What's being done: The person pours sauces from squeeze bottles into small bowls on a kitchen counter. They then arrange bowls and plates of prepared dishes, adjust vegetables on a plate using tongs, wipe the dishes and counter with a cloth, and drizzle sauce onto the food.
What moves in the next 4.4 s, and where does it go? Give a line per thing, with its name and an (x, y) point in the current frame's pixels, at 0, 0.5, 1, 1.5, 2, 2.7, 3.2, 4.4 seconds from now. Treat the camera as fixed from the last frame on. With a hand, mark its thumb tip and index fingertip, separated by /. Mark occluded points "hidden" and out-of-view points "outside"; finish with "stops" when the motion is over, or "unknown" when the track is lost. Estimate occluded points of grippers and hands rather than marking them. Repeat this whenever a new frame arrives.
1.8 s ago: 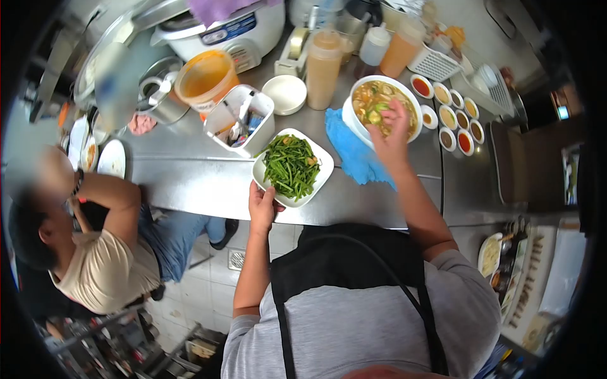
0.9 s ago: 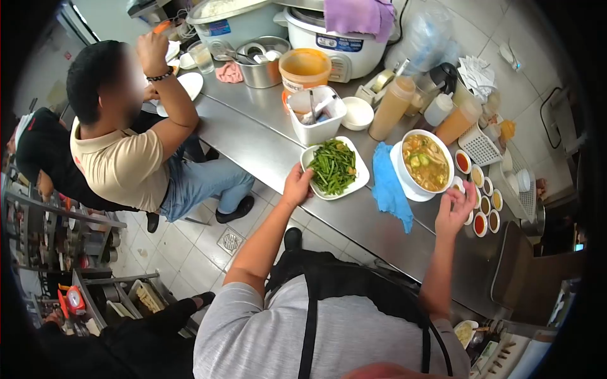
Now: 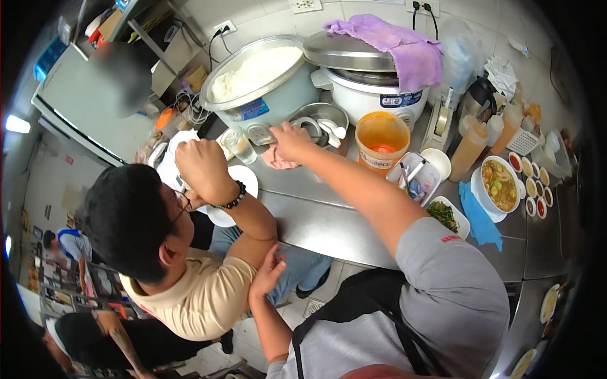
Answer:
white square plate of green vegetables: (446, 219) (446, 219) (446, 219) (446, 219) (446, 219) (453, 235) (403, 249) (355, 230)
metal tongs: (305, 135) (319, 116) (339, 139) (327, 196) (391, 232) (462, 216) (416, 223) (363, 212)
left hand: (286, 264)/(277, 246) (286, 257)/(278, 239) (283, 252)/(274, 234) (312, 223)/(321, 205) (383, 229)/(387, 215) (434, 260)/(427, 247) (387, 273)/(378, 257) (344, 256)/(334, 240)
right hand: (283, 149)/(278, 131) (316, 98)/(313, 89) (365, 136)/(362, 132) (364, 224)/(365, 218) (412, 256)/(407, 230) (481, 233)/(478, 218) (441, 236)/(436, 225) (390, 220)/(384, 208)

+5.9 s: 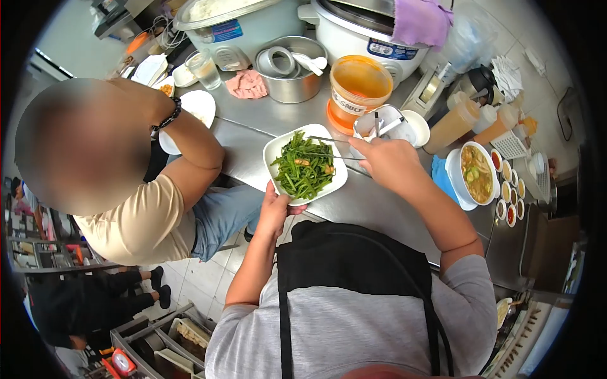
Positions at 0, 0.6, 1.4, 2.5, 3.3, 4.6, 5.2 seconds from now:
white square plate of green vegetables: (304, 165) (300, 163) (294, 169) (296, 160) (280, 153) stops
metal tongs: (332, 149) (342, 152) (324, 157) (318, 183) (309, 59) (303, 59) (303, 59)
left hand: (289, 195)/(285, 177) (286, 195)/(280, 177) (280, 203)/(278, 184) (281, 194)/(280, 178) (269, 184)/(267, 170) (261, 169)/(263, 168) (170, 227)/(174, 223)
right hand: (366, 161)/(357, 144) (373, 165)/(367, 150) (370, 162)/(358, 152) (348, 184)/(343, 180) (323, 50)/(324, 48) (366, 191)/(345, 170) (376, 214)/(373, 213)

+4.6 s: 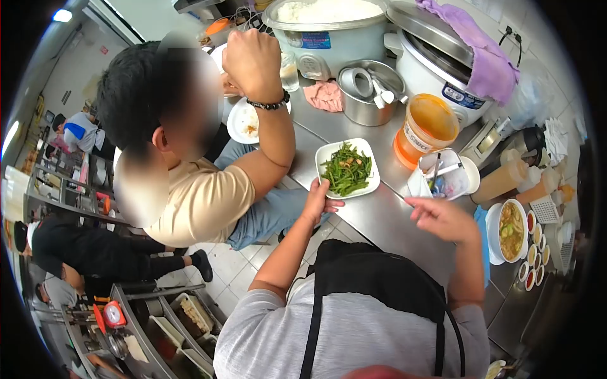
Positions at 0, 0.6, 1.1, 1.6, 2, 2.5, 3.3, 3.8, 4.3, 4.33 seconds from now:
white square plate of green vegetables: (347, 169) (347, 169) (347, 169) (348, 170) (386, 216) (406, 235) (364, 247) (299, 267) (296, 252) (298, 251)
blue cloth: (482, 242) (482, 242) (482, 242) (482, 242) (482, 242) (529, 291) (457, 262) (380, 161) (359, 197) (363, 187)
left hand: (325, 180)/(326, 179) (226, 209)/(230, 207) (325, 194)/(319, 187) (336, 195)/(333, 184) (370, 242)/(368, 228) (387, 255)/(387, 243) (343, 273)/(340, 252) (287, 295)/(281, 279) (282, 283)/(277, 263) (283, 281)/(278, 261)
right hand: (420, 223)/(407, 200) (416, 247)/(414, 246) (411, 220)/(409, 220) (417, 228)/(415, 227) (469, 276)/(468, 274) (478, 287)/(480, 284) (422, 248)/(431, 227) (361, 156)/(364, 141) (357, 178)/(353, 169) (363, 170)/(360, 160)

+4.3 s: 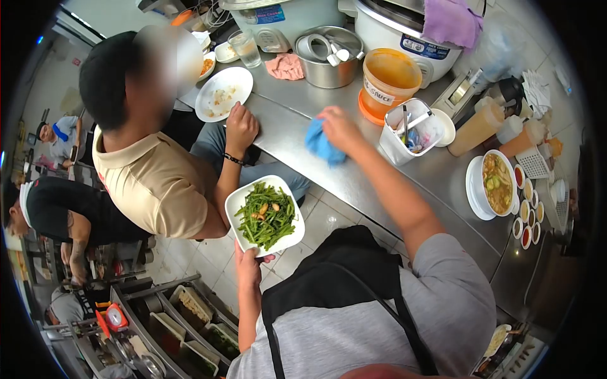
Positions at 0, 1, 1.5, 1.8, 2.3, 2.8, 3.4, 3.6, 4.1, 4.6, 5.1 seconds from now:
white square plate of green vegetables: (265, 215) (390, 211) (401, 212) (401, 212) (402, 212) (404, 212) (407, 213) (408, 213) (412, 214) (415, 213) (417, 215)
blue cloth: (322, 142) (447, 220) (446, 203) (440, 198) (445, 197) (433, 217) (438, 224) (439, 223) (439, 228) (445, 218) (438, 226)
left hand: (255, 249)/(249, 230) (362, 227)/(364, 202) (373, 223)/(376, 199) (374, 222)/(377, 201) (373, 221)/(376, 199) (375, 215)/(377, 196) (384, 218)/(385, 206) (396, 192)/(392, 195) (401, 184)/(398, 186) (395, 192)/(391, 194) (399, 194)/(399, 198)
right hand: (323, 128)/(320, 119) (461, 203)/(461, 198) (459, 178)/(458, 172) (439, 170)/(439, 166) (457, 160)/(456, 152) (414, 172)/(412, 168) (414, 182)/(415, 178) (413, 183)/(414, 179) (411, 181)/(410, 178) (434, 186)/(435, 182) (435, 187)/(437, 183)

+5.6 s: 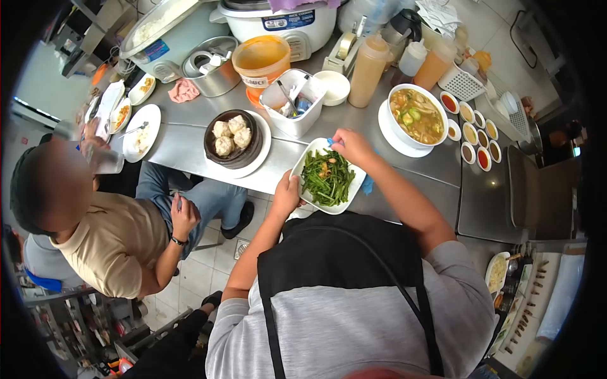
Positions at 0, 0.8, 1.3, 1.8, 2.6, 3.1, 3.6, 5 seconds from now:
white square plate of green vegetables: (328, 176) (326, 172) (326, 168) (329, 168) (330, 167) (323, 173) (327, 181) (359, 162)
blue cloth: (366, 181) (369, 171) (367, 171) (368, 170) (367, 163) (368, 171) (334, 136) hidden
left hand: (295, 176)/(301, 173) (297, 180)/(301, 173) (303, 185)/(305, 178) (307, 189)/(308, 178) (298, 155)/(303, 159) (293, 183)/(294, 163) (296, 183)/(299, 165) (322, 177)/(320, 154)
right hand: (333, 145)/(335, 139) (365, 152)/(364, 152) (362, 157)/(359, 156) (367, 165)/(360, 164) (369, 174)/(366, 174) (365, 152)/(363, 145) (329, 143)/(323, 137) (367, 145)/(349, 145)

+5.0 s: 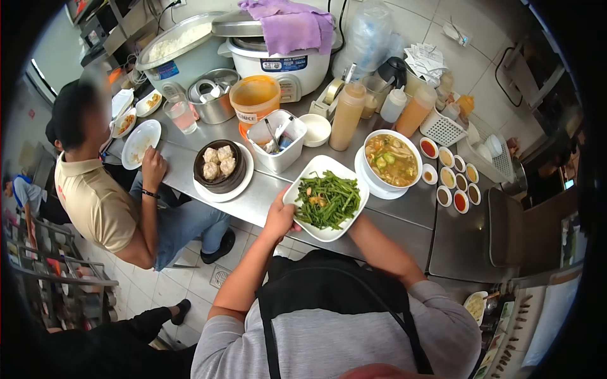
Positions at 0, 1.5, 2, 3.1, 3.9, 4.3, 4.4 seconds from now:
white square plate of green vegetables: (326, 198) (314, 175) stops
blue cloth: hidden (254, 193) (245, 175) (230, 165) (234, 160) (241, 161) (241, 160)
left hand: (291, 208)/(293, 189) (204, 155)/(205, 147) (193, 158)/(198, 152) (191, 159)/(192, 153) (198, 147)/(203, 142) (194, 149)/(198, 144) (194, 149)/(197, 144)
right hand: (337, 184)/(320, 183) (249, 174)/(255, 171) (231, 144)/(240, 145) (230, 157)/(227, 155) (228, 145)/(228, 143) (227, 171)/(225, 169) (227, 170)/(226, 168)

